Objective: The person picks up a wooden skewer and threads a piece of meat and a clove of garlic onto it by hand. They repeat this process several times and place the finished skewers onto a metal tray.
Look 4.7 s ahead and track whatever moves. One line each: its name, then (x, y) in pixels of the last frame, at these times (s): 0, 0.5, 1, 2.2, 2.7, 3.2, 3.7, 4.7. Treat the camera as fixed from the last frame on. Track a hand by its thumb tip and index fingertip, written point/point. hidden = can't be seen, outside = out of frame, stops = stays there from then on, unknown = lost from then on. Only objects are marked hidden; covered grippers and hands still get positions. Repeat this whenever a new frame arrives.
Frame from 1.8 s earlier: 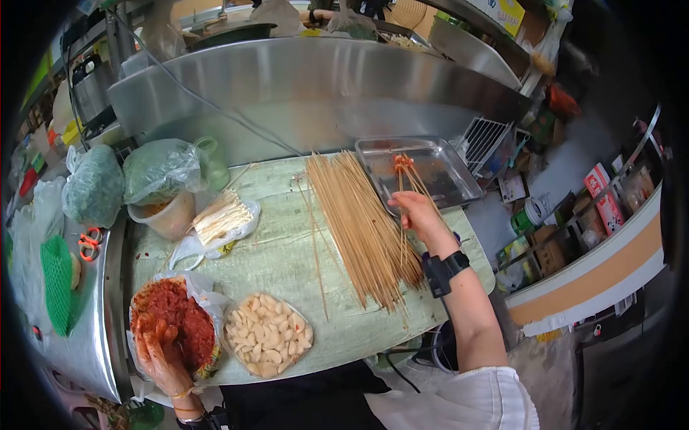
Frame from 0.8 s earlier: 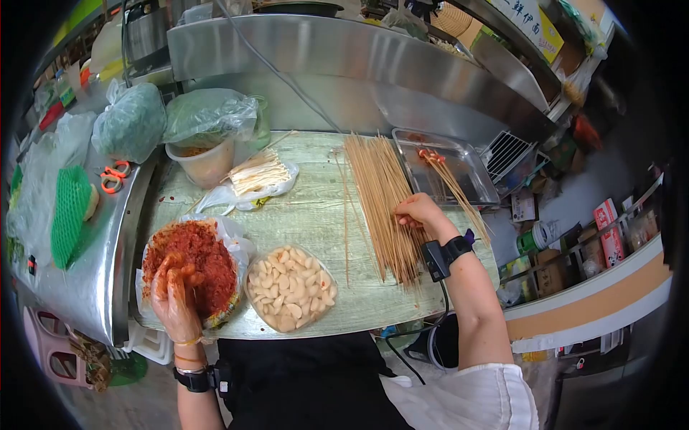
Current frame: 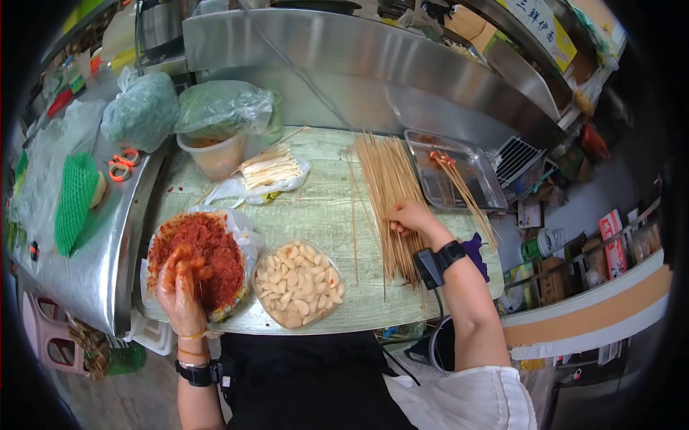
pair of wooden skewers: hidden (377, 209) (380, 275) (400, 274) (405, 278) (402, 277) (426, 267) (415, 249)
piece of marinated meat: hidden hidden hidden hidden (202, 256) (178, 266) (184, 262) (196, 270)
left hand: (181, 268)/(182, 252) (167, 267)/(167, 248) (161, 288)/(162, 281) (184, 267)/(181, 259) (202, 266)/(204, 258) (179, 267)/(188, 257) (188, 265)/(192, 254) (197, 268)/(206, 263)
right hand: (386, 215)/(390, 222) (337, 242)/(334, 239) (342, 280)/(336, 278) (388, 259)/(373, 269) (386, 263)/(370, 273) (383, 260)/(367, 273) (390, 253)/(374, 263) (369, 238)/(351, 253)

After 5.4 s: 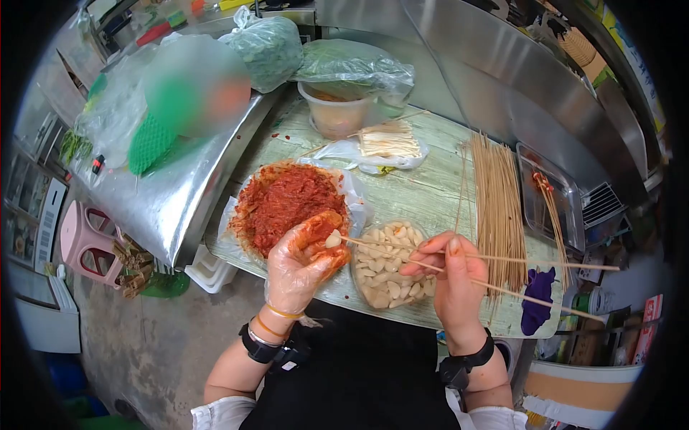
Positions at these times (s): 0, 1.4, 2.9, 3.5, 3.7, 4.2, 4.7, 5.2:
pair of wooden skewers: (479, 270) (411, 321) (428, 275) (562, 224) (559, 229) (559, 229) (559, 229) hidden
piece of marinated meat: (326, 236) (315, 222) (290, 209) (546, 180) (544, 180) (544, 180) (544, 180) hidden
peeled garlic clove: (334, 239) (314, 221) (296, 209) hidden hidden hidden hidden hidden
left hand: (337, 257)/(331, 220) (297, 226)/(314, 209) (260, 209)/(263, 187) (274, 211)/(267, 189) (276, 210)/(273, 190) (277, 212)/(278, 193) (275, 213)/(277, 195) (255, 205)/(256, 187)
right hand: (457, 240)/(425, 250) (387, 305)/(379, 291) (413, 275)/(408, 265) (567, 213)/(563, 208) (539, 209)/(533, 207) (507, 220)/(508, 224) (501, 224)/(505, 232) (538, 204)/(530, 202)

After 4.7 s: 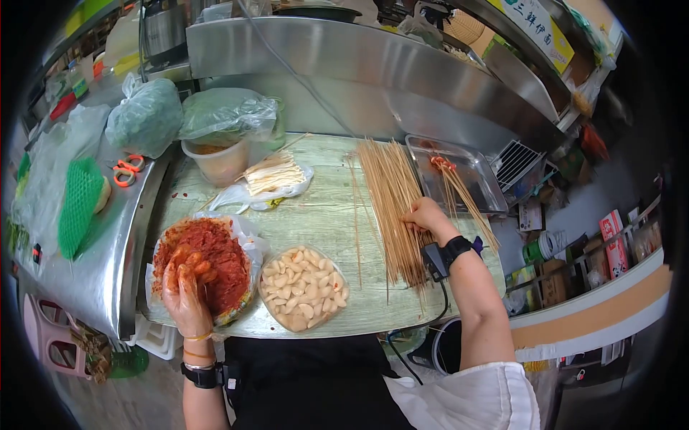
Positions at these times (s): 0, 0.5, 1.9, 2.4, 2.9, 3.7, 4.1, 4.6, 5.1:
pair of wooden skewers: hidden (432, 190) (405, 264) (383, 277) (371, 252) (344, 273) (339, 297) (331, 317) (323, 336)
piece of marinated meat: hidden (163, 267) (190, 271) (201, 273) (200, 272) (217, 290) (216, 283) (211, 280) (207, 278)
peeled garlic clove: hidden hidden hidden hidden (268, 269) (219, 283) (216, 277) (210, 274) (205, 272)
left hand: (180, 271)/(180, 253) (161, 267)/(159, 251) (193, 269)/(196, 267) (199, 273)/(202, 267) (203, 272)/(209, 269) (208, 294)/(217, 279) (204, 288)/(210, 273) (202, 284)/(205, 271) (199, 282)/(201, 271)
right hand: (404, 217)/(411, 223) (420, 190)/(412, 191) (387, 252)/(371, 260) (309, 265)/(301, 271) (354, 240)/(335, 252) (340, 257)/(319, 266) (315, 284)/(295, 292) (283, 305)/(269, 304) (261, 316)/(249, 309)

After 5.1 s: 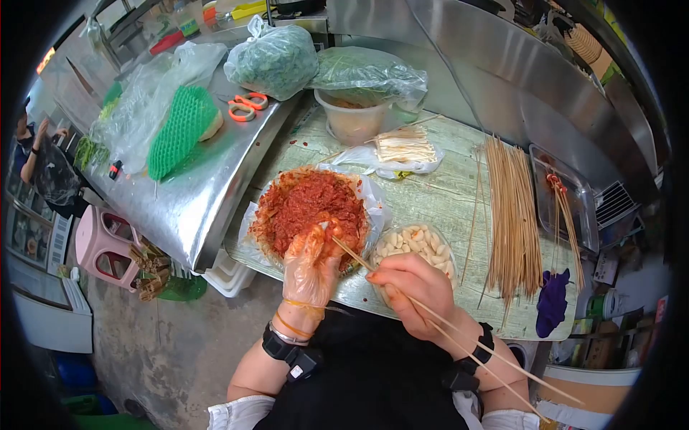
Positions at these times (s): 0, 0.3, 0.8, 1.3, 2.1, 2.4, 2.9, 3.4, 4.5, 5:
pair of wooden skewers: (444, 325) (434, 315) (401, 331) (388, 334) (394, 326) (430, 257) (559, 237) (571, 233) stops
piece of marinated meat: (323, 232) (315, 224) (309, 221) (314, 221) (314, 220) (304, 213) (526, 155) (555, 182) stops
peeled garlic clove: (323, 226) (314, 218) (306, 215) (310, 216) (314, 216) (301, 209) (536, 150) hidden hidden hidden
left hand: (314, 234)/(318, 224) (309, 228)/(311, 216) (298, 222)/(297, 208) (301, 220)/(300, 209) (302, 222)/(301, 210) (291, 220)/(281, 199) (298, 218)/(286, 192) (302, 218)/(293, 195) unknown
right hand: (388, 289)/(375, 277) (374, 278)/(364, 259) (345, 282)/(353, 241) (360, 292)/(351, 280) (348, 279)/(344, 262) (417, 271)/(412, 258) (568, 239)/(562, 226) (580, 214)/(565, 199) unknown

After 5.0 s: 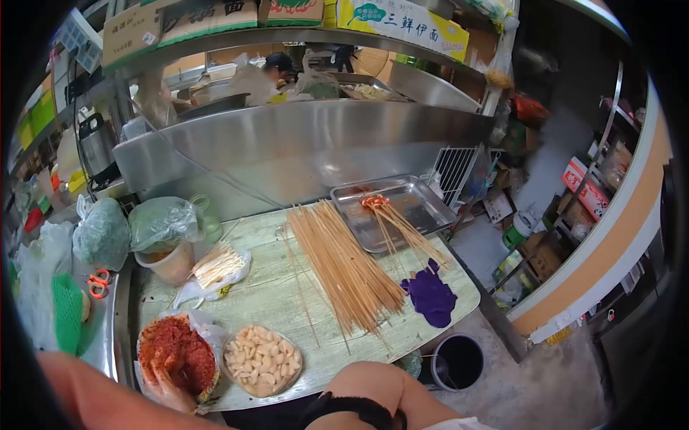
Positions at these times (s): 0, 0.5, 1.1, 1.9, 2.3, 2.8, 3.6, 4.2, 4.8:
pair of wooden skewers: hidden hidden hidden (343, 263) (283, 313) (294, 340) (308, 332) (321, 323) (330, 321)
piece of marinated meat: hidden hidden hidden hidden hidden (168, 381) (151, 370) (168, 369) (179, 359)

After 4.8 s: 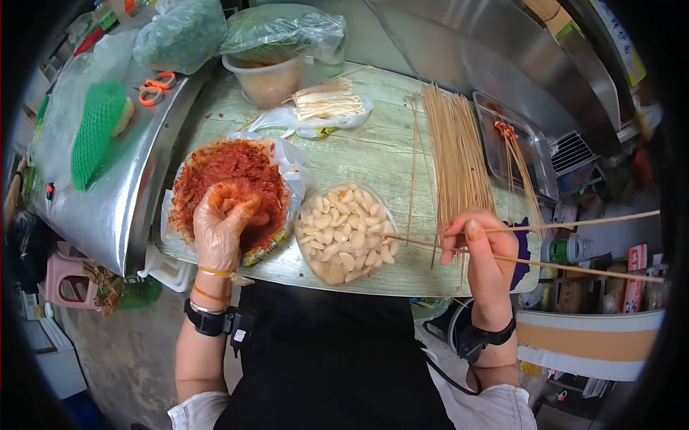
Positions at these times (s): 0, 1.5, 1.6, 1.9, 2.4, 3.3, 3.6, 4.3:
pair of wooden skewers: (517, 244) (419, 281) (417, 276) (391, 291) (359, 316) (333, 315) (324, 288) (334, 296)
piece of marinated meat: (239, 202) (240, 212) (238, 209) (244, 210) (234, 206) (219, 204) (214, 199) (212, 207)
peeled garlic clove: hidden (244, 204) (240, 200) (247, 201) (235, 197) (220, 197) (219, 194) (215, 202)
left hand: (246, 197)/(247, 189) (236, 222)/(241, 199) (229, 218)/(234, 196) (233, 221)/(236, 202) (222, 219)/(228, 198) (212, 216)/(213, 201) (214, 212)/(215, 203) (194, 206)/(209, 187)
right hand: (469, 223)/(445, 232) (344, 258)/(327, 252) (352, 245)/(335, 242) (335, 260)/(319, 254) (311, 283)/(293, 271) (262, 263)/(248, 251) (266, 255)/(252, 242) (279, 270)/(266, 254)

